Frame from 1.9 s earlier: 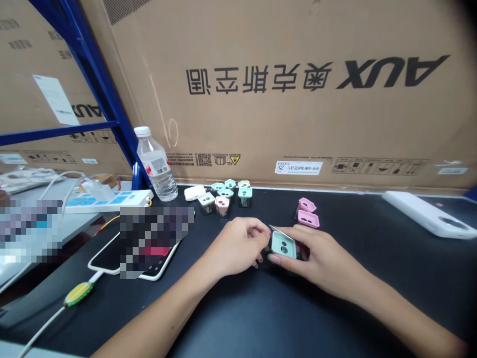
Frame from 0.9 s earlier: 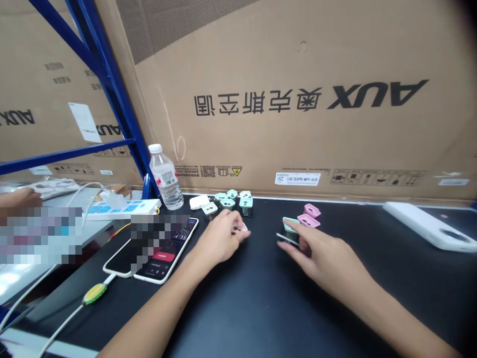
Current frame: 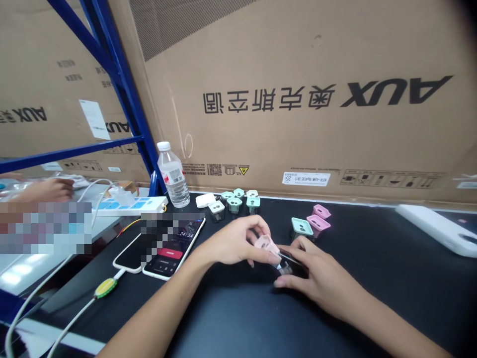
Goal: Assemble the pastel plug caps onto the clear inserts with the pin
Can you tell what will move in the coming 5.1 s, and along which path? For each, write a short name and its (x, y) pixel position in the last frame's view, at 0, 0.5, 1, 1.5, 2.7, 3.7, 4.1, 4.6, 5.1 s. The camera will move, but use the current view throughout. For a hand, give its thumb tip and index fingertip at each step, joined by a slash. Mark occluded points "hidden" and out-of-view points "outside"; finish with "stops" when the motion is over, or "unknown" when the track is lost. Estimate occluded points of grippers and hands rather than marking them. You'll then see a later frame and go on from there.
thin metal pin: (289, 260) (291, 237) (286, 248) (286, 251) (290, 247) (290, 249) (291, 254) stops
pale pink cap: (267, 246) (266, 232) (272, 245) (270, 248) (277, 234) (277, 238) (278, 241) (282, 242) (283, 240)
left hand: (281, 265)/(269, 241) (266, 248)/(274, 216) (269, 258)/(284, 235) (270, 259)/(287, 238) (283, 241)/(284, 232) (286, 245)/(284, 238) (286, 249)/(286, 240) (285, 250)/(286, 241) (285, 245)/(286, 240)
right hand: (275, 279)/(271, 251) (306, 247)/(299, 261) (301, 256)/(293, 268) (301, 258)/(294, 274) (308, 257)/(314, 279) (304, 255)/(305, 258) (305, 258)/(309, 262) (306, 260)/(310, 267) (303, 262)/(299, 267)

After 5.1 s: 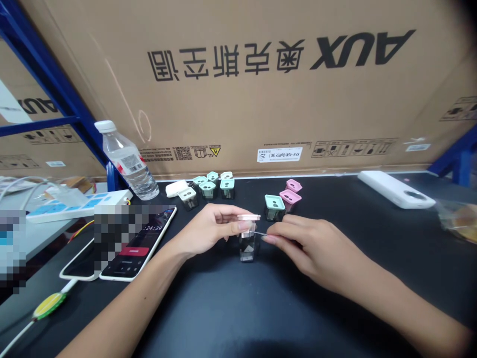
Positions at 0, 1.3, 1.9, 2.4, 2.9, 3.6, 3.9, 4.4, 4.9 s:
right hand: (272, 239)/(270, 243) (268, 239)/(280, 265) (269, 237)/(273, 262) (268, 237)/(276, 266) (269, 240)/(274, 267) (271, 238)/(278, 256) (273, 237)/(275, 247) (273, 237)/(274, 250) (273, 236)/(279, 255)

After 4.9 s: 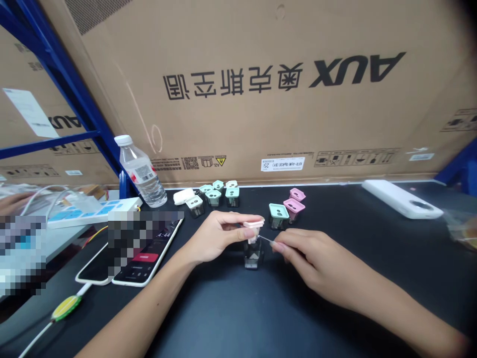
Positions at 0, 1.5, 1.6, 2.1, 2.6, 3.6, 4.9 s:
pale pink cap: (253, 227) (254, 230) (254, 231) (253, 233) (253, 233) (251, 231) (257, 237)
right hand: (277, 244)/(284, 264) (277, 242)/(277, 249) (276, 243)/(278, 251) (274, 244)/(276, 252) (274, 244)/(277, 252) (277, 248)/(272, 253) (271, 250)/(269, 261)

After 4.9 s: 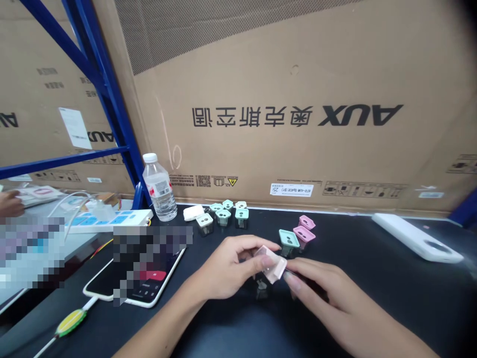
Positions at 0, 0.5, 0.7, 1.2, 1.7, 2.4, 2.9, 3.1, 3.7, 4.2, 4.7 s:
thin metal pin: hidden hidden hidden (287, 276) (284, 273) (277, 271) (279, 271) (281, 268) (282, 272) (284, 279) (289, 281)
pale pink cap: (272, 265) (276, 261) (282, 259) (283, 265) (278, 274) (274, 274) (276, 272) stops
left hand: (276, 261)/(281, 253) (282, 256)/(281, 238) (282, 255)/(273, 255) (280, 255)/(271, 264) (264, 250)/(252, 262) (266, 269)/(270, 263) (270, 265)/(268, 269) (269, 264)/(262, 270) (269, 260)/(263, 270) (271, 261)/(270, 270) (274, 261)/(271, 268)
right hand: (286, 281)/(283, 293) (284, 283)/(284, 290) (286, 276)/(292, 291) (280, 281)/(278, 250) (274, 281)/(272, 251) (266, 284)/(266, 256) (269, 281)/(268, 259) (271, 281)/(271, 259) (269, 283)/(269, 268) stops

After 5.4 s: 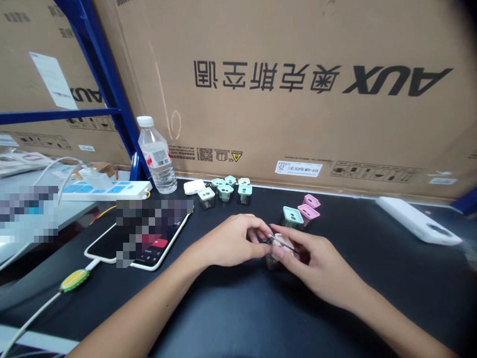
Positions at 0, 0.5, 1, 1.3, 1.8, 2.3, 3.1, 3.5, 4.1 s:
thin metal pin: (286, 246) (282, 242) (274, 229) (279, 229) (275, 263) (278, 277) (285, 270) (281, 264) (276, 255)
pale pink cap: (282, 245) (279, 233) (278, 211) stops
smoky clear plastic base: (273, 260) (273, 248) (274, 222) stops
mint green cap: (245, 189) (245, 189) (248, 189) (249, 194) (269, 240) (268, 252) (265, 251) (264, 249) (262, 234)
smoky clear plastic base: (245, 199) (245, 199) hidden hidden hidden hidden (284, 259) (282, 256) (279, 248)
left hand: (272, 251)/(274, 242) (260, 243)/(257, 228) (246, 203)/(248, 191) (251, 202)/(249, 199) (287, 260)/(266, 232) (284, 277)/(263, 243) (281, 279)/(270, 243) (289, 278)/(265, 246) (274, 236)/(267, 238)
right hand: (275, 249)/(268, 233) (278, 244)/(277, 226) (287, 227)/(279, 214) (291, 233)/(284, 218) (278, 264)/(272, 239) (288, 279)/(268, 256) (273, 270)/(268, 245) (276, 265)/(270, 248) (274, 255)/(270, 232)

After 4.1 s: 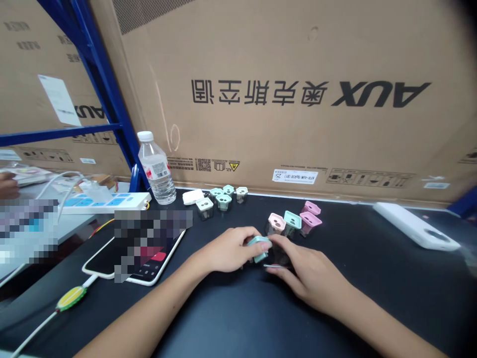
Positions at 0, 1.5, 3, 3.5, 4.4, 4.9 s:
thin metal pin: (274, 266) (278, 239) (293, 248) (296, 249) (299, 259) (297, 255)
mint green cap: (259, 246) (263, 226) (282, 235) (282, 238) stops
smoky clear plastic base: (277, 259) (283, 274) stops
left hand: (272, 247)/(265, 248) (265, 237)/(271, 219) (284, 247)/(280, 233) (285, 252)/(282, 235) stops
right hand: (273, 266)/(268, 242) (292, 248)/(297, 268) (311, 253)/(327, 270) (313, 253)/(317, 264) (312, 263)/(325, 278) (309, 261)/(330, 282)

